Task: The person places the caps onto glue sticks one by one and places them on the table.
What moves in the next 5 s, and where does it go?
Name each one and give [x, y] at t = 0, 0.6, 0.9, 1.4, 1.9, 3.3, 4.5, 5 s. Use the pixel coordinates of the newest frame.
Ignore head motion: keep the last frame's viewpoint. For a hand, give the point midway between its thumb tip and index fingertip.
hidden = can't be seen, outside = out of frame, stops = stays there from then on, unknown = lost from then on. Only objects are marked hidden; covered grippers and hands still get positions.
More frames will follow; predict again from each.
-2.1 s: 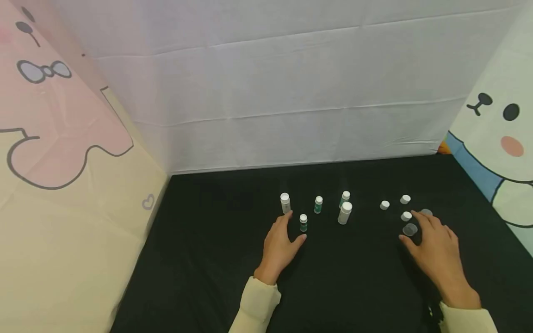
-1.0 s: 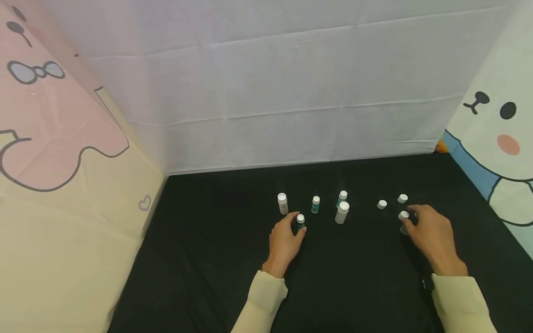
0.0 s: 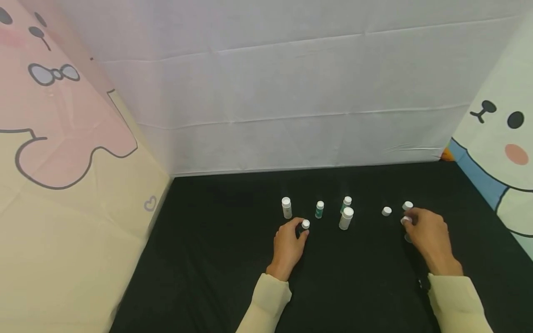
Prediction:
small green glue stick: [304, 228] [303, 229] [306, 230] [310, 231] [313, 233] [314, 240] [312, 244] [314, 244]
small white cap: [406, 220] [383, 218] [367, 221] [343, 226] [332, 230] [321, 240] stops
left hand: [306, 227] [307, 229] [309, 228] [311, 230] [313, 232] [315, 238] [310, 241] [311, 241]
right hand: [405, 218] [383, 215] [368, 220] [344, 226] [333, 229] [318, 242] stops

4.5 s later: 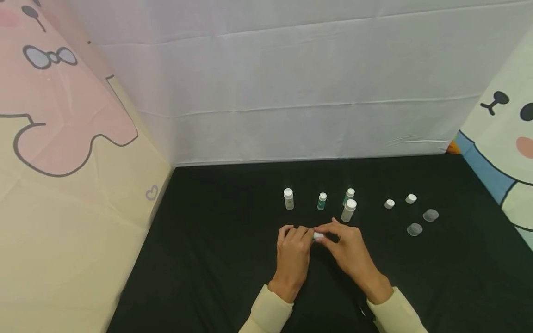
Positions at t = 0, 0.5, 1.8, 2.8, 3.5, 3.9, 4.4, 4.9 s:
small green glue stick: [313, 237] [316, 237] hidden [284, 232] [262, 232] [250, 232] [235, 234] [225, 236]
small white cap: [318, 237] [321, 236] [322, 235] [290, 228] [267, 228] [255, 227] [240, 230] [230, 231]
left hand: [312, 234] [313, 233] [314, 235] [286, 231] [264, 231] [252, 232] [236, 235] [227, 237]
right hand: [316, 234] [317, 233] [316, 235] [326, 241] [345, 235] [357, 231] [379, 230] [397, 228]

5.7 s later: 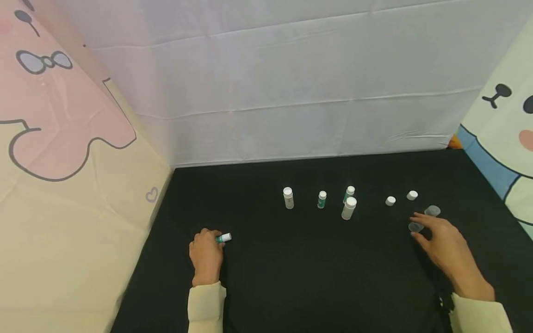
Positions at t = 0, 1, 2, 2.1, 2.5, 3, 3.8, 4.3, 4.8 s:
clear plastic cap: [416, 226] [416, 226] [390, 224] [386, 225] [377, 226] [358, 231] [338, 237] [337, 240] [337, 241]
left hand: [221, 240] [225, 237] [270, 215] [272, 214] [278, 209] [282, 201] [288, 196] [290, 197] [293, 200]
right hand: [410, 229] [413, 228] [389, 226] [385, 226] [375, 226] [355, 232] [336, 239] stops

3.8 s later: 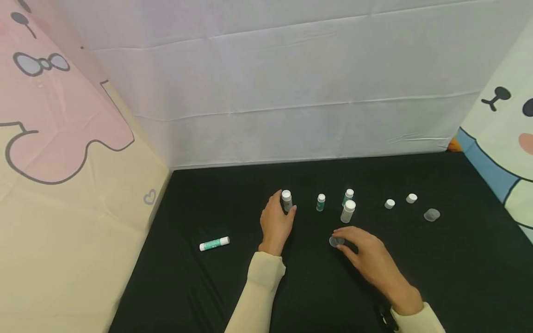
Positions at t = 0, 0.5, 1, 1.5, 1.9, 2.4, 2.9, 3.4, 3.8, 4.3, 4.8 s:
large white glue stick: [286, 201] [287, 200] [289, 204] [290, 209] [293, 217] [298, 226] [305, 233] [309, 235] [311, 237] [311, 239] [314, 241]
clear plastic cap: [336, 240] [335, 244] [336, 244] [336, 242] [335, 239] [333, 237] [330, 236] [327, 236] [328, 238] [328, 239] [326, 243]
left hand: [287, 198] [288, 200] [291, 202] [292, 208] [294, 216] [299, 225] [306, 231] [310, 233] [312, 235] [312, 237] [316, 239]

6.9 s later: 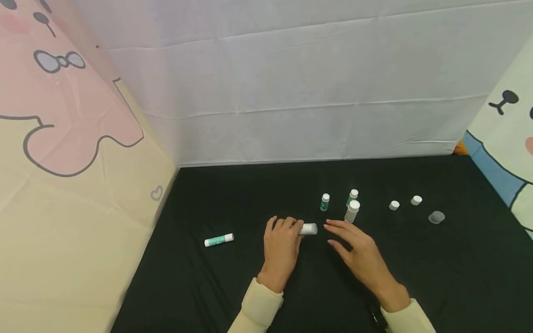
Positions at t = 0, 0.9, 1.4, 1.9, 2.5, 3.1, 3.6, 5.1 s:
large white glue stick: [301, 228] [267, 227] [257, 229] stops
clear plastic cap: [311, 228] [276, 225] [265, 228] stops
left hand: [302, 229] [268, 227] [257, 231] [255, 231] [255, 231] [260, 228] [273, 219] [306, 201]
right hand: [327, 236] [341, 235] [360, 231] [382, 227] [413, 221] [430, 218] [434, 217] [424, 202]

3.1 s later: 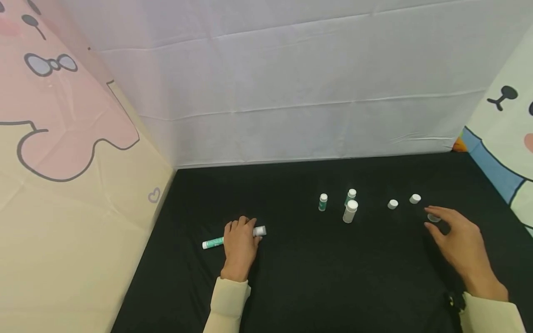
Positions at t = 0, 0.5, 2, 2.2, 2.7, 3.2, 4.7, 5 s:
small green glue stick: [322, 203] [322, 203] [322, 203] [322, 203] [322, 203] [323, 202] [309, 211] [309, 215]
small white cap: [415, 199] [415, 199] [415, 199] [415, 199] [415, 199] [415, 199] [408, 204] [396, 206]
left hand: [258, 229] [271, 219] [303, 201] [308, 200] [320, 200] [323, 200] [312, 210] [314, 214]
right hand: [429, 217] [433, 215] [423, 201] [420, 200] [415, 200] [415, 201] [408, 204] [396, 207]

